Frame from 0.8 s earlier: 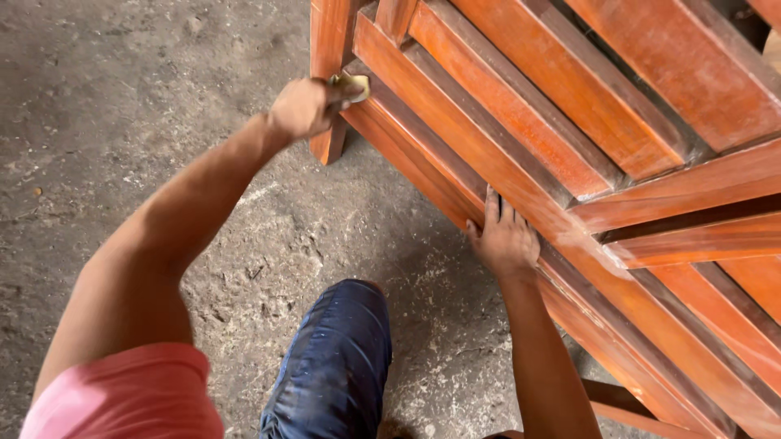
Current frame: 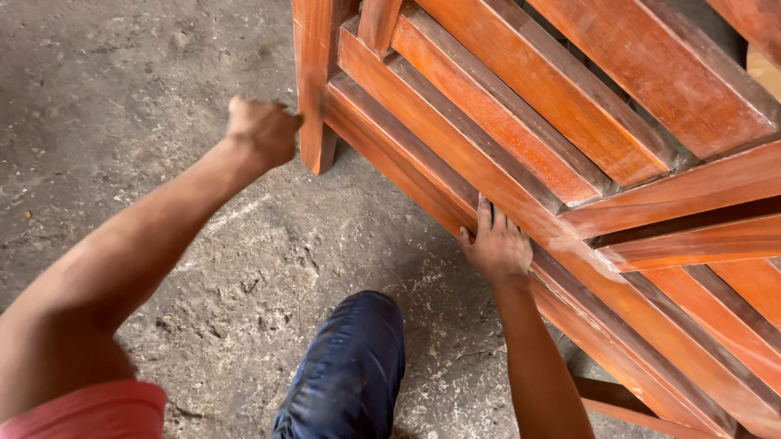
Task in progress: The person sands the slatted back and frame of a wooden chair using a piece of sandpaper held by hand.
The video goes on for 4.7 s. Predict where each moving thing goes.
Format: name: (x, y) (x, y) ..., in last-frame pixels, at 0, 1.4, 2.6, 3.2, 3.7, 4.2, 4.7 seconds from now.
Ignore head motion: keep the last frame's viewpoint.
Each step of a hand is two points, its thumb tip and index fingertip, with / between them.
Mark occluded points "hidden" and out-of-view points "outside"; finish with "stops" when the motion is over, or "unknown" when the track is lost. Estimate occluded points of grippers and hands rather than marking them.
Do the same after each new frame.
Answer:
folded yellow-gray sandpaper: hidden hidden hidden (517, 356) (603, 329) (610, 292) (633, 297)
left hand: (277, 129)/(300, 110) outside outside (496, 364)/(500, 335) (515, 226)/(524, 198) (558, 192)/(521, 146) (579, 190)/(555, 123)
right hand: (463, 231)/(487, 191) (545, 379)/(543, 375) (444, 300)/(446, 294) (535, 354)/(515, 358) (617, 330)/(604, 320) (621, 280)/(631, 277) (644, 273)/(645, 271)

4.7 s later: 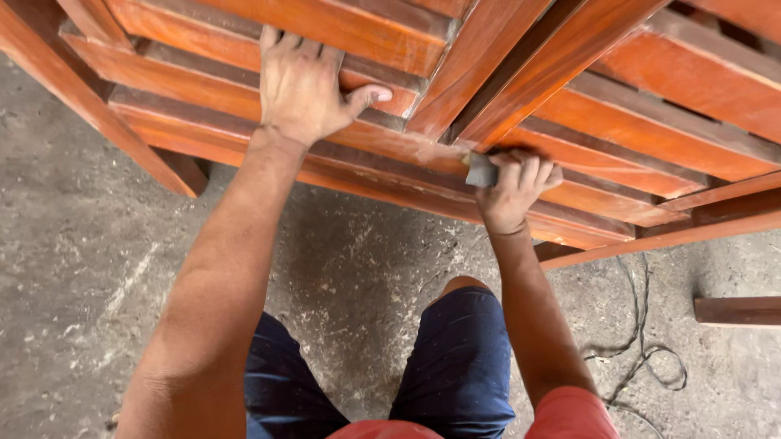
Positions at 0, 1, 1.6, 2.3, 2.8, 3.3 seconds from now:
folded yellow-gray sandpaper: (481, 169) (454, 144) (469, 156) (565, 167) (704, 127) outside
left hand: (386, 93)/(335, 36) (386, 93)/(334, 39) (382, 100)/(332, 42) (375, 97)/(329, 56) (400, 93)/(370, 2) unknown
right hand: (482, 144)/(480, 143) (457, 142)/(462, 144) (469, 150)/(476, 157) (597, 171)/(614, 149) (665, 136)/(752, 108) outside

